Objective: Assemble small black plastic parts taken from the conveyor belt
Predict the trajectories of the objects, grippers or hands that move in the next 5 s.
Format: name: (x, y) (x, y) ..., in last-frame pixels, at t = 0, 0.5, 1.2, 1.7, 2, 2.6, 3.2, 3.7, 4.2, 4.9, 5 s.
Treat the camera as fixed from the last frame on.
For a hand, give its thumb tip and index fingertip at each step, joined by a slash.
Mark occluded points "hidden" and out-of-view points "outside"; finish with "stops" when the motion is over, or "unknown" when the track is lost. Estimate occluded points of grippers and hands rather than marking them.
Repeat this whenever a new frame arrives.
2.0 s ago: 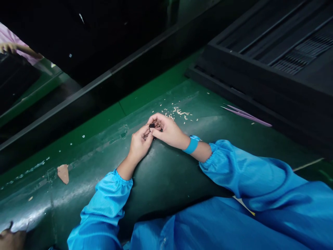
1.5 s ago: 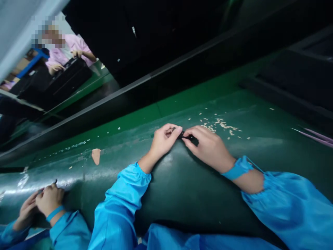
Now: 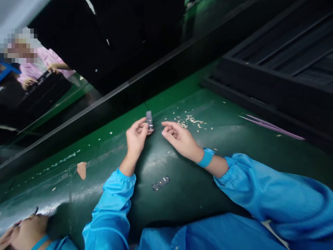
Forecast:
small black plastic part: (149, 122) (164, 135) (167, 136) (167, 135) (168, 138) (167, 138) (168, 135) (163, 135) (165, 135) (167, 137) (166, 137)
left hand: (148, 124)/(146, 119) (164, 130)/(166, 130) (172, 137)/(172, 134) (173, 138)/(173, 133) (173, 137)/(171, 136) (172, 137)/(170, 138) (171, 139)/(171, 139) (169, 135)/(167, 130) (170, 134)/(168, 129) (171, 136)/(171, 133) (172, 136)/(171, 134)
right hand: (163, 133)/(161, 126) (167, 131)/(167, 117) (165, 136)/(158, 127) (166, 138)/(157, 127) (165, 132)/(157, 130) (166, 133)/(157, 130) (168, 135)/(159, 132) (165, 132)/(164, 127) (168, 126)/(166, 126) (164, 133)/(161, 130) (164, 133)/(161, 130)

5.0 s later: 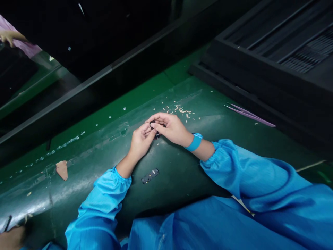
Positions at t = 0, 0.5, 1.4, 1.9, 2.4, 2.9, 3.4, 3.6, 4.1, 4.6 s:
small black plastic part: (154, 129) (146, 124) (146, 180) (150, 175) stops
small black plastic part: hidden hidden (96, 108) (141, 122) (154, 129) (154, 129) (153, 128) stops
left hand: (160, 129)/(159, 126) (151, 125)/(146, 122) (96, 115)/(95, 105) (143, 120)/(139, 117) (158, 128)/(159, 123) (157, 128)/(159, 124) (157, 128)/(158, 126) (156, 130)/(158, 129) (155, 128)/(157, 123) (155, 129)/(157, 125)
right hand: (152, 126)/(148, 122) (150, 128)/(151, 124) (152, 180)/(154, 181) (154, 127)/(153, 127) (152, 125)/(146, 121) (152, 125)/(146, 122) (152, 125)/(146, 122) (154, 127)/(147, 124) (151, 125)/(147, 121) (151, 125)/(147, 122)

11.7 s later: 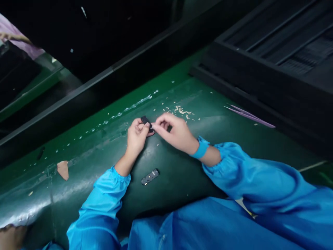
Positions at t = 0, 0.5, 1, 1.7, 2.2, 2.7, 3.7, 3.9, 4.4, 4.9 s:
small black plastic part: (147, 124) (155, 128) stops
left hand: (152, 122)/(148, 122) (159, 129)/(158, 129) (157, 130)/(158, 131) (157, 128)/(156, 122) (156, 129)/(157, 122) (156, 128)/(156, 121) (157, 128)/(158, 129) (157, 130)/(158, 131) (148, 121)/(150, 117) (146, 121)/(147, 119)
right hand: (153, 130)/(155, 132) (153, 125)/(146, 122) (153, 125)/(147, 123) (154, 124)/(154, 122) (152, 125)/(154, 125) (155, 124)/(156, 122) (151, 126)/(149, 123) (153, 126)/(152, 123) (150, 130)/(146, 121) (153, 127)/(143, 122)

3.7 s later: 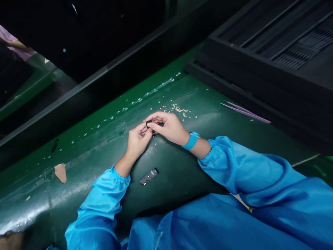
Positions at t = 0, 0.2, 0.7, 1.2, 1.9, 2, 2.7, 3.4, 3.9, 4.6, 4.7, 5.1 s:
small black plastic part: (151, 128) (152, 128) (150, 127) (151, 126) (146, 181) (146, 181) (149, 178) stops
small black plastic part: (55, 145) (55, 145) (55, 145) (55, 145) (55, 145) (55, 145) (67, 136) (143, 126) (139, 130) (142, 134) stops
left hand: (154, 128)/(156, 128) (154, 129)/(156, 130) (145, 121)/(146, 116) (143, 120)/(144, 119) (130, 116)/(133, 111) (131, 118)/(136, 114) (71, 137)/(69, 133) (142, 123)/(139, 120) (150, 127)/(151, 121) (156, 129)/(157, 128) stops
right hand: (148, 126)/(146, 122) (149, 126)/(148, 122) (147, 130)/(142, 121) (150, 126)/(140, 122) (153, 181)/(150, 181) (154, 185)/(150, 184) (142, 165)/(142, 164) (149, 128)/(147, 121) (153, 124)/(150, 110) (147, 127)/(140, 123) stops

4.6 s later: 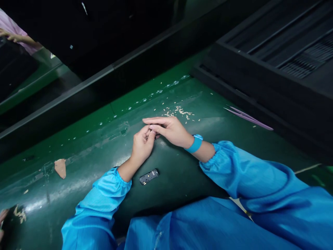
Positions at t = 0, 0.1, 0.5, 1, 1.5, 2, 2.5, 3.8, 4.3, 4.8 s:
left hand: (159, 129)/(159, 128) (159, 129)/(159, 127) (158, 130)/(158, 129) (156, 132)/(158, 130) (156, 128)/(155, 123) (157, 129)/(154, 122) (158, 129)/(158, 126) (150, 123)/(147, 118) (150, 125)/(148, 118) (148, 125)/(150, 120)
right hand: (151, 127)/(143, 123) (151, 126)/(143, 123) (152, 128)/(144, 125) (154, 128)/(144, 126) (160, 120)/(156, 119) (156, 123)/(156, 125) (154, 126)/(149, 123) (161, 117)/(159, 122) (154, 127)/(151, 128) (153, 129)/(148, 132)

